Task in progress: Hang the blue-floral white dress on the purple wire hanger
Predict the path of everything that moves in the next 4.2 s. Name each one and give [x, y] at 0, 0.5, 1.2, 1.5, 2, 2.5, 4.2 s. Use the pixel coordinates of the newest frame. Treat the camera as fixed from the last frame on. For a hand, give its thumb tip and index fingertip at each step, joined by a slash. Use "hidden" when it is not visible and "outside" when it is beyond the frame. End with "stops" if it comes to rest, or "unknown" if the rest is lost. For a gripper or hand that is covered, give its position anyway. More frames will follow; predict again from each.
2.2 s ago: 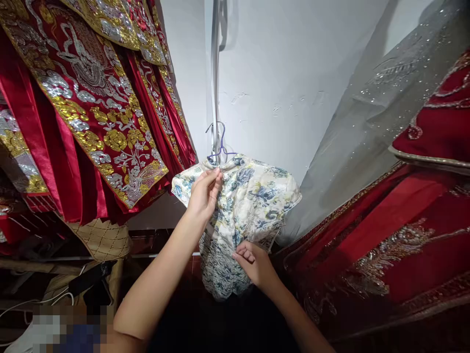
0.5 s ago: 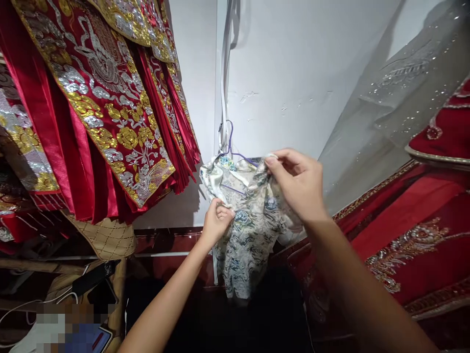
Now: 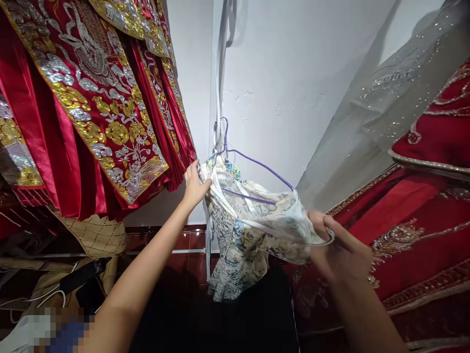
blue-floral white dress: [246, 227] [222, 243] [207, 295] [216, 270] [215, 235] [218, 217] [223, 219]
purple wire hanger: [235, 169] [235, 169] [235, 169] [235, 169] [235, 169] [235, 169] [221, 155]
left hand: [211, 180]/[203, 163] [189, 201]/[185, 200] [233, 266]/[248, 252] [206, 221]/[218, 222] [195, 222]/[188, 227] [182, 192]/[183, 193] [186, 163]/[179, 175]
right hand: [326, 216]/[327, 240] [246, 224]/[251, 230] [214, 220]/[213, 236] [217, 245]/[219, 247] [232, 193]/[225, 180] [262, 197]/[252, 194] [286, 170]/[260, 179]

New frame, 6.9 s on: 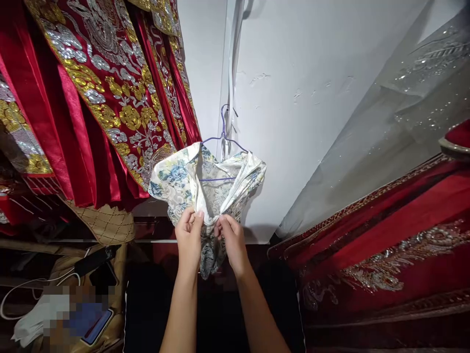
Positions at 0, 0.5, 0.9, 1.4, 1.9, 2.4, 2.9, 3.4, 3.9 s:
blue-floral white dress: [211, 208] [229, 211] [228, 200] [224, 191] [217, 204] [239, 200] [229, 246] [226, 231] [214, 215]
left hand: [204, 213]/[204, 213] [229, 232]/[228, 227] [230, 233]/[232, 232] [226, 207]/[227, 200] [184, 140]/[187, 144] [196, 200]/[194, 203] [225, 194]/[227, 194] [222, 225]/[221, 231] [179, 188]/[179, 192]
right hand: [222, 217]/[218, 229] [228, 229]/[226, 245] [231, 201]/[228, 214] [233, 151]/[230, 164] [222, 185]/[221, 195] [222, 210]/[226, 223] [232, 198]/[215, 212] [235, 174]/[230, 163] [244, 184]/[238, 184]

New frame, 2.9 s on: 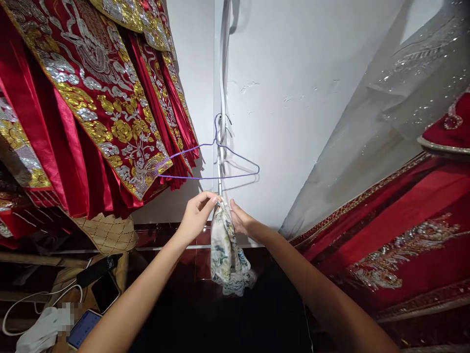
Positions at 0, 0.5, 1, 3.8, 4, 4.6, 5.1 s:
blue-floral white dress: [226, 250] [223, 235] [212, 220] [211, 215] [214, 210] [214, 218] [218, 218]
purple wire hanger: [214, 160] [214, 160] [214, 160] [234, 150] [231, 138] [229, 151] [229, 151]
left hand: [220, 200]/[222, 199] [219, 229]/[219, 235] [176, 195]/[177, 199] [176, 194]/[193, 194] [186, 206]/[190, 204] [204, 243]/[199, 232] [212, 251]/[204, 232]
right hand: [227, 203]/[212, 217] [230, 178]/[225, 167] [239, 188]/[234, 188] [263, 186]/[270, 161] [261, 173]/[269, 153] [241, 232]/[234, 238] [231, 235]/[231, 245]

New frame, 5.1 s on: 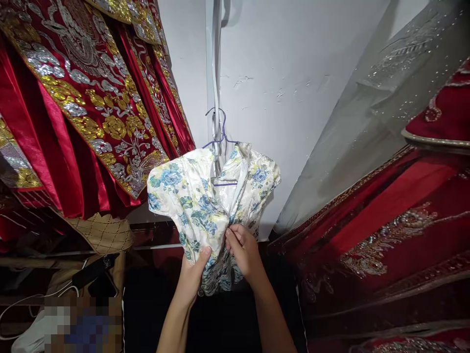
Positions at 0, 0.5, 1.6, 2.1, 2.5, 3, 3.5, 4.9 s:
blue-floral white dress: [214, 214] [216, 213] [225, 205] [219, 198] [220, 209] [220, 202] [219, 248] [221, 217]
purple wire hanger: [223, 149] [223, 149] [223, 149] [223, 149] [223, 149] [223, 149] [223, 149] [235, 158]
left hand: [209, 246]/[201, 229] [211, 247]/[205, 231] [229, 246]/[229, 250] [222, 216]/[224, 208] [222, 165]/[223, 168] [166, 188]/[167, 197] [218, 202]/[221, 206] [197, 174]/[197, 178]
right hand: [228, 231]/[228, 240] [227, 230]/[227, 241] [233, 210]/[229, 219] [231, 164]/[226, 169] [228, 174]/[228, 180] [227, 197]/[228, 204] unknown

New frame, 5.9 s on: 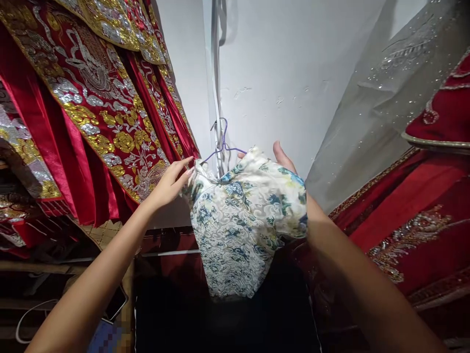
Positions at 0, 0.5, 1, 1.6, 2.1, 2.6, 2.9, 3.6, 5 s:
blue-floral white dress: [239, 221] [245, 209] [205, 280] [215, 221] [220, 217] [222, 212] [219, 215] [213, 217] [218, 211]
purple wire hanger: [222, 153] [229, 134] [207, 210] [196, 150] [212, 158] stops
left hand: [191, 173]/[194, 159] [203, 172]/[208, 161] [212, 218]/[219, 204] [184, 178]/[177, 158] [203, 198]/[198, 196] [194, 193]/[194, 195] [195, 215]/[200, 212] [221, 238]/[221, 227] [218, 184]/[220, 174]
right hand: [269, 169]/[249, 171] [260, 137]/[238, 140] [219, 227]/[218, 228] [255, 151]/[252, 160] unknown

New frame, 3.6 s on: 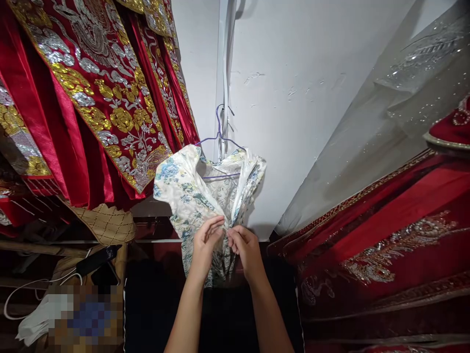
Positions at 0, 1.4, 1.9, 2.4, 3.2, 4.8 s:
blue-floral white dress: [213, 208] [221, 202] [222, 195] [220, 195] [217, 238] [228, 199]
purple wire hanger: [220, 149] [220, 149] [220, 149] [220, 149] [220, 149] [217, 139]
left hand: [220, 228]/[220, 218] [222, 174]/[226, 164] [220, 160]/[223, 158] [164, 173]/[167, 175] [218, 196]/[223, 202] [173, 147]/[173, 145]
right hand: [229, 229]/[229, 242] [230, 157]/[228, 165] [227, 165]/[228, 172] [223, 193]/[226, 200] [222, 212]/[211, 205] [273, 163]/[275, 169]

